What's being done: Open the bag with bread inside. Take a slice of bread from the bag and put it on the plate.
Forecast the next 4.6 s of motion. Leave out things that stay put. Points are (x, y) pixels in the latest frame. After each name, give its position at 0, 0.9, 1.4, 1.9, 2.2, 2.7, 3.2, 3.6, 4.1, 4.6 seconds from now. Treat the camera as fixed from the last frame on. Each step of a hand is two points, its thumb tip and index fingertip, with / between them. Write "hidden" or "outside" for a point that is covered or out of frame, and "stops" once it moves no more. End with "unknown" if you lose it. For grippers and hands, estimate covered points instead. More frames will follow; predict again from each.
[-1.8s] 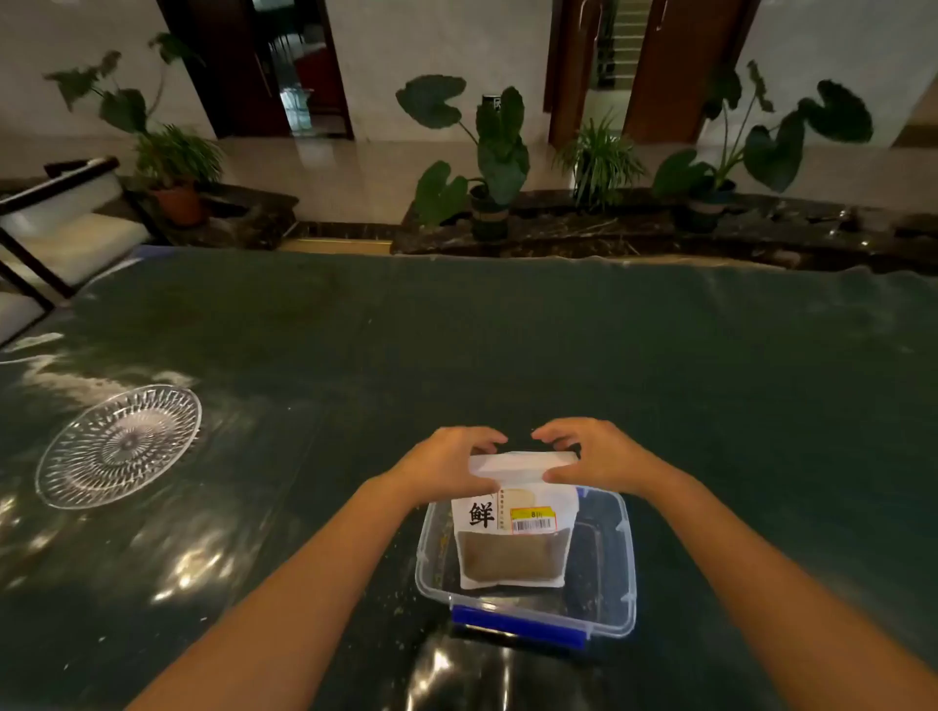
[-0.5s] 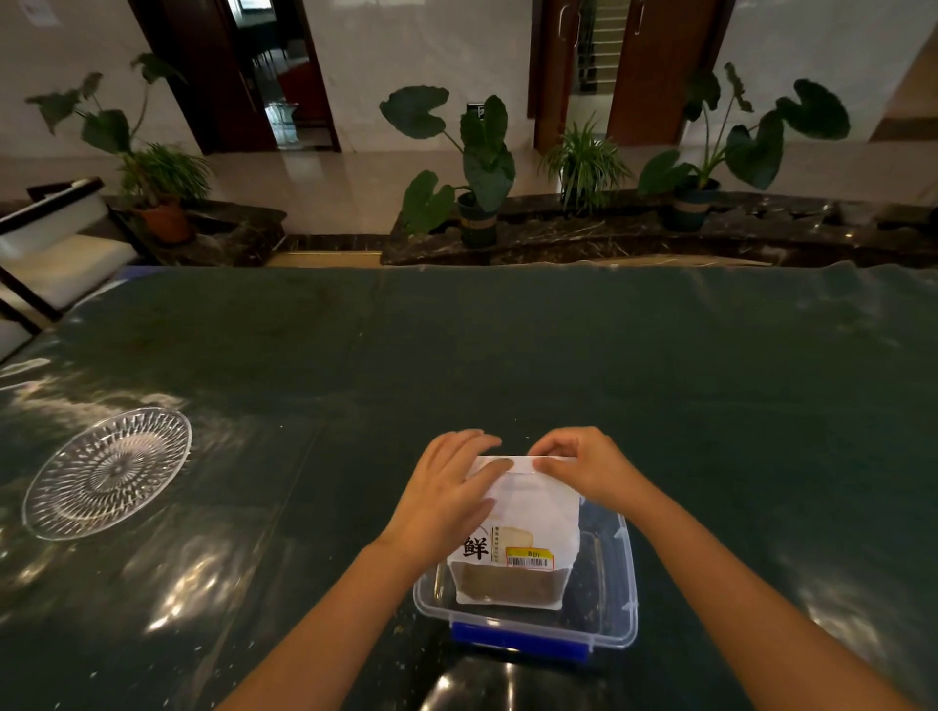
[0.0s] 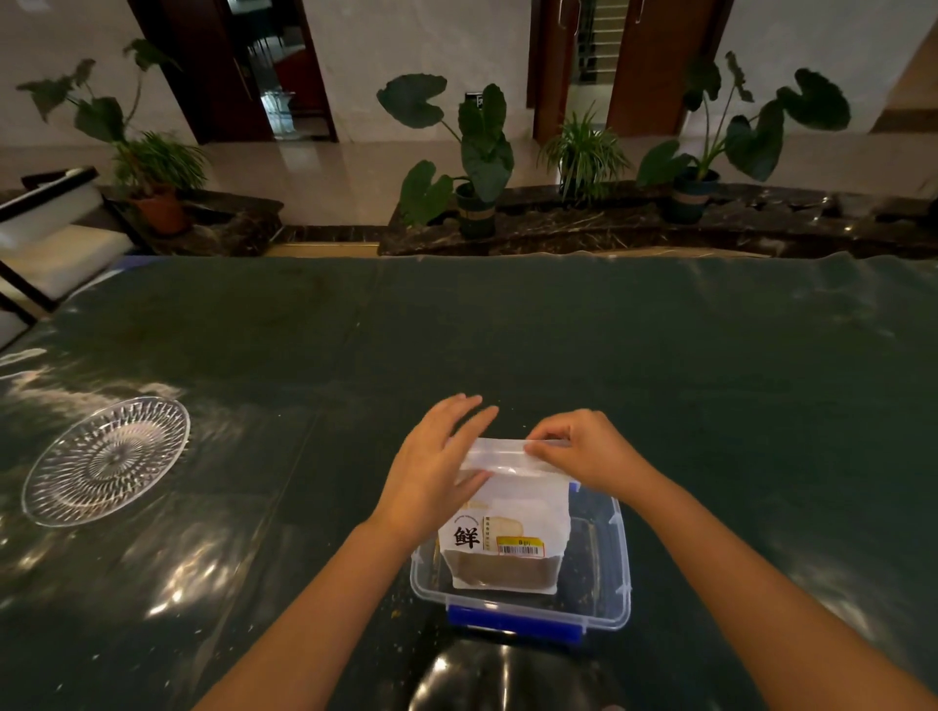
white paper bread bag: (507, 517) (518, 541) (510, 564) (504, 569) (511, 561) (512, 558) (511, 561) (515, 557) (508, 543) (498, 518)
stacked bread slices: hidden (505, 502) (505, 502) (505, 502) (505, 502) (484, 501) (487, 520) (498, 519) (538, 468) (612, 399)
left hand: (484, 470)/(487, 419) (479, 566)/(486, 559) (508, 457)/(459, 485) (449, 487)/(454, 504) (455, 486)/(456, 506) (454, 494)/(458, 511) (455, 500)/(459, 514) (461, 485)/(466, 497) (468, 484)/(455, 411) (489, 403)/(498, 381)
right hand: (526, 445)/(518, 453) (504, 485)/(488, 463) (527, 555)/(488, 469) (535, 555)/(517, 464) (483, 512)/(480, 492) (502, 516)/(504, 497) (496, 525)/(500, 519) (487, 510)/(495, 508) (532, 435)/(518, 427) (551, 382)/(532, 327)

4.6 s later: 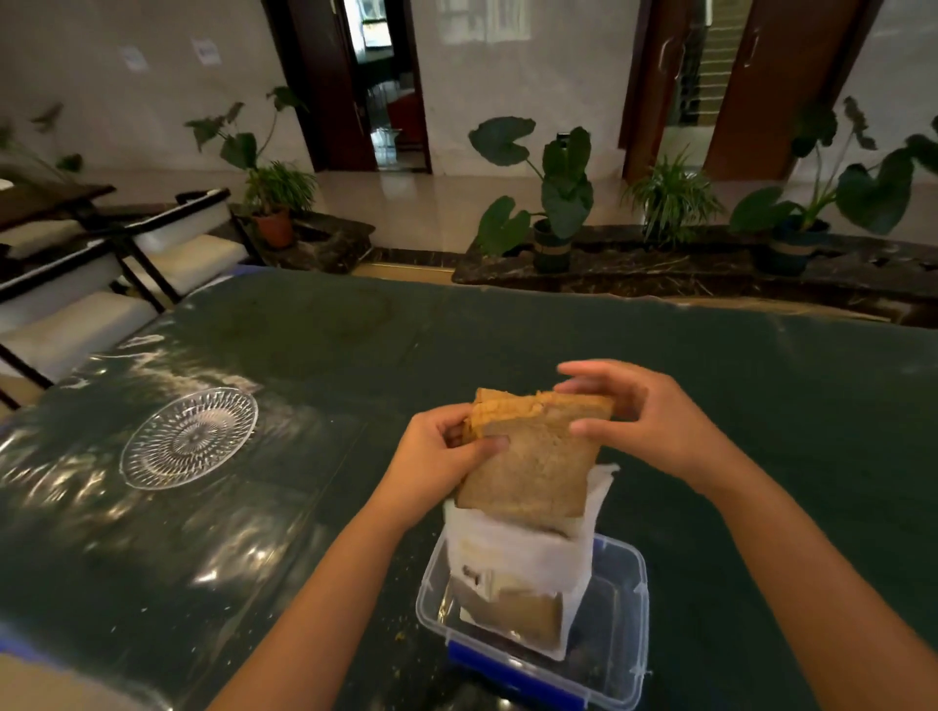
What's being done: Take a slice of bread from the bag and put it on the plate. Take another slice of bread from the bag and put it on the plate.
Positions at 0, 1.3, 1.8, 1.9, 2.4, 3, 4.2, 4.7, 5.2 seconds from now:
stacked bread slices: (531, 457) outside (62, 425) (96, 414) (183, 378) (209, 388) (220, 398) stops
left hand: (506, 440)/(515, 419) (0, 538)/(27, 509) (82, 444)/(93, 427) (109, 430)/(120, 412) (187, 388)/(197, 376) (209, 393)/(218, 384) (186, 347)/(197, 336) (250, 423)/(269, 399) (410, 432)/(420, 426)
right hand: (566, 429)/(554, 372) (99, 512)/(108, 484) (146, 431)/(159, 418) (167, 421)/(180, 408) (224, 391)/(236, 383) (239, 397)/(248, 392) (226, 363)/(246, 356) (290, 442)/(320, 419) (460, 460)/(486, 425)

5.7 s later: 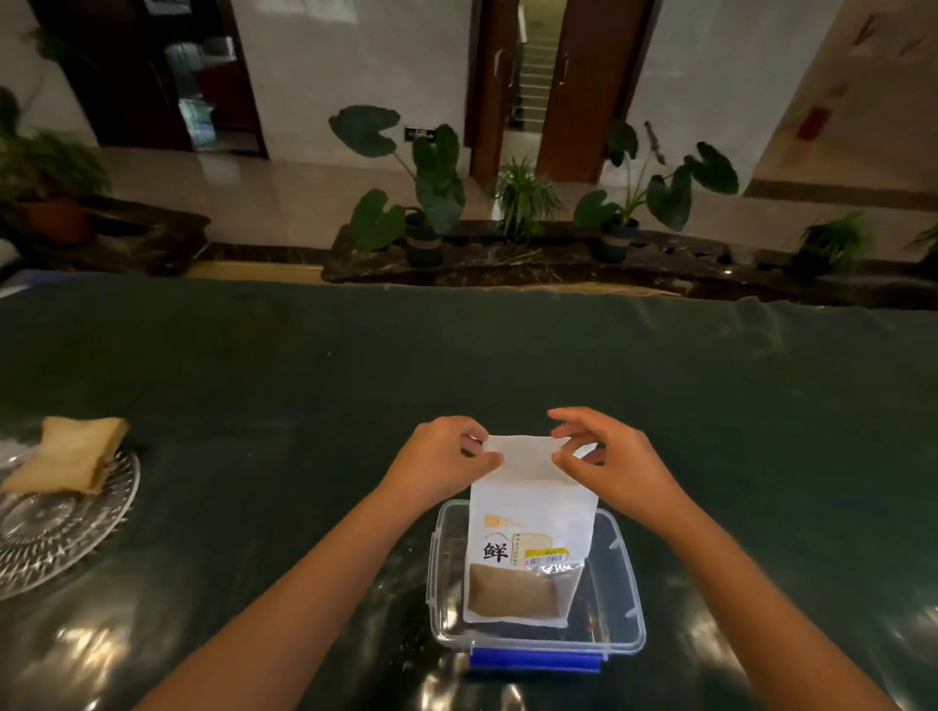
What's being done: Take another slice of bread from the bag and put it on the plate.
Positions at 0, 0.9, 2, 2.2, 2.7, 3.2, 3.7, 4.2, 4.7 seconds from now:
white paper bread bag: (528, 531) (527, 583) (510, 604) (512, 607) (515, 592) (494, 555) stops
stacked bread slices: (513, 592) (513, 592) (497, 559) (496, 565) (518, 541) (551, 482) (557, 398) (400, 448) outside
left hand: (500, 452)/(488, 434) (475, 520)/(486, 518) (495, 528)/(499, 528) (492, 533)/(499, 531) (486, 518)/(489, 507) (557, 500)/(536, 405) (547, 392)/(543, 372) (374, 464)/(351, 431) outside
right hand: (552, 452)/(546, 412) (639, 540)/(586, 527) (506, 545)/(514, 517) (514, 552)/(511, 543) (537, 528)/(524, 511) (573, 466)/(554, 446) (594, 394)/(603, 329) (426, 433)/(425, 392) outside

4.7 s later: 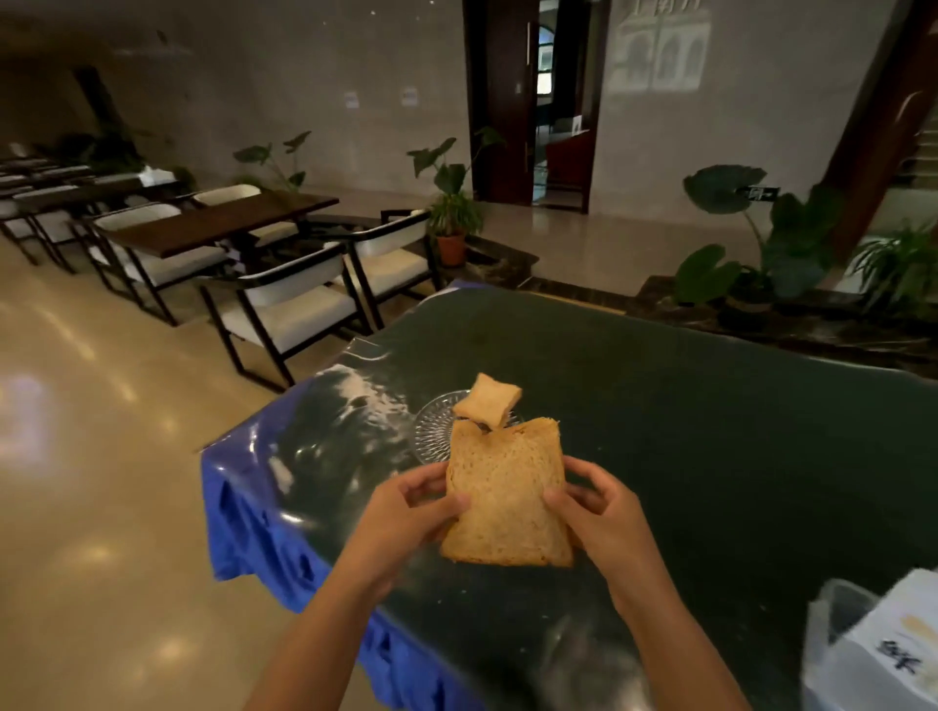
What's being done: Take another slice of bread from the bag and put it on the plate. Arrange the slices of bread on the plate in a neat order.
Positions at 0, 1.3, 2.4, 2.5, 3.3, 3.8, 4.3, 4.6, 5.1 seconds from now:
stacked bread slices: (506, 494) (465, 414) (467, 408) (464, 411) (465, 428) (466, 429) (457, 438) stops
left hand: (468, 502)/(469, 468) (447, 405)/(457, 394) (454, 397)/(456, 389) (451, 401)/(454, 396) (457, 416)/(467, 395) (455, 414)/(465, 402) (447, 425)/(457, 410) stops
right hand: (542, 490)/(554, 455) (480, 416)/(493, 406) (486, 409)/(492, 404) (481, 414)/(487, 409) (481, 423)/(496, 415) (481, 419)/(497, 411) (474, 430)/(484, 421) (483, 418)/(495, 419) (513, 385)/(511, 382)

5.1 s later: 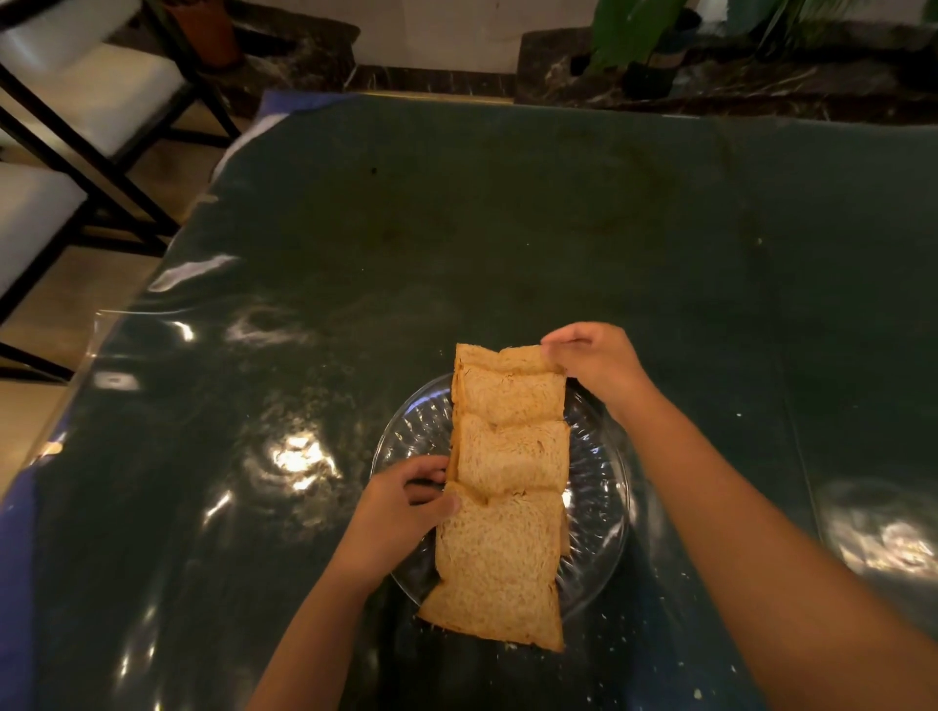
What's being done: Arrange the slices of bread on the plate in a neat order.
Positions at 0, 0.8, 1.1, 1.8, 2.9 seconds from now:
left hand: (459, 501)/(460, 463) (458, 509)/(447, 484) (455, 507)/(452, 496) (463, 492)/(436, 426) (466, 497)/(467, 415)
right hand: (543, 348)/(537, 343) (565, 456)/(579, 453) (540, 523)/(561, 514) (529, 483)/(559, 430) (530, 481)/(541, 436)

